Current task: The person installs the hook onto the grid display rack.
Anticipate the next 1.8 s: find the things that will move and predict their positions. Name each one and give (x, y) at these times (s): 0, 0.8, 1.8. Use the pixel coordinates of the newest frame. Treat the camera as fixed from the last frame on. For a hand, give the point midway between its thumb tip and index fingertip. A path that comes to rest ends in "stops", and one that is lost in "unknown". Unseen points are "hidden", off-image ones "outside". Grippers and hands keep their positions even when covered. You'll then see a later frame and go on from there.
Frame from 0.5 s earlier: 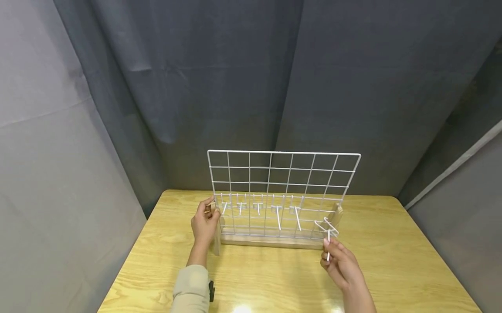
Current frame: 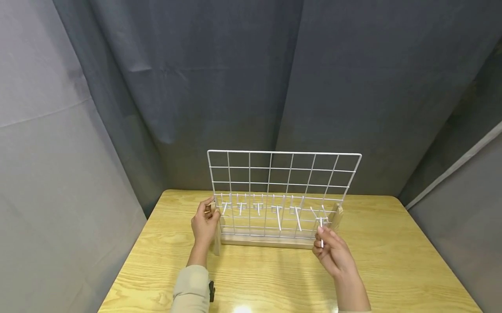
white wire display hook: (321, 224) (315, 215) (313, 215)
right hand: (325, 228) (321, 217) (319, 217)

